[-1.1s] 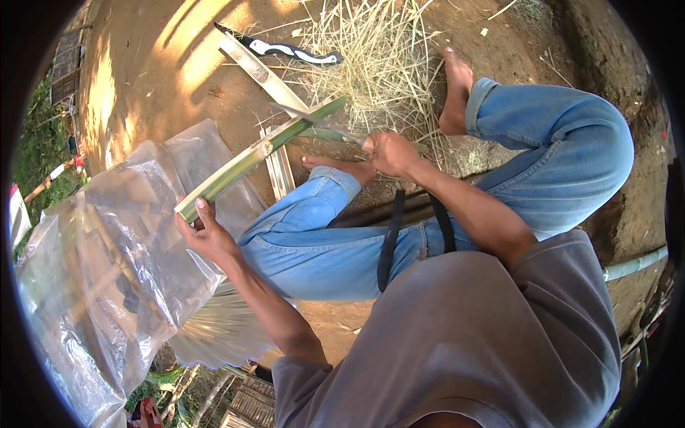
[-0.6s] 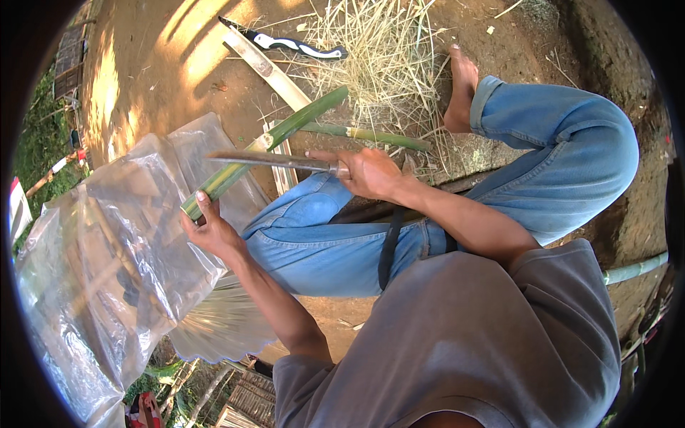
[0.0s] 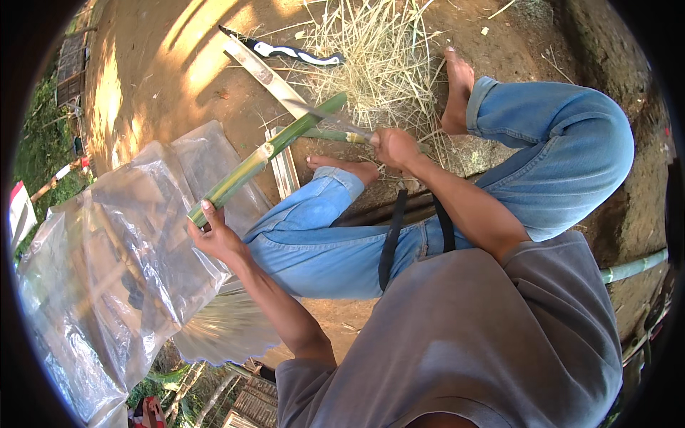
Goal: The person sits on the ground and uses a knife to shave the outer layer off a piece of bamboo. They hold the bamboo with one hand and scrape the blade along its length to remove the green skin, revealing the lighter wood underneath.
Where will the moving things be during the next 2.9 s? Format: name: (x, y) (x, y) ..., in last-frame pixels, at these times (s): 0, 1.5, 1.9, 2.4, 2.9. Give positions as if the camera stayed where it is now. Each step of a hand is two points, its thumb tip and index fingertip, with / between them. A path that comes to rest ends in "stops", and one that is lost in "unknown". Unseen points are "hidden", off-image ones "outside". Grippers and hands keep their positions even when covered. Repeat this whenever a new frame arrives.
split green bamboo piece with pale inside: (264, 153) (263, 159) (265, 162) (268, 168) (269, 170)
long metal-bladed knife: (332, 121) (317, 169) (329, 173) (336, 184) (342, 177)
left hand: (204, 202)/(204, 203) (225, 205)/(205, 201) (236, 210)/(220, 208) (240, 218)/(221, 215) (245, 223)/(226, 220)
right hand: (380, 145)/(382, 142) (378, 192)/(379, 184) (394, 193)/(398, 187) (400, 198)/(404, 194) (405, 203)/(407, 195)

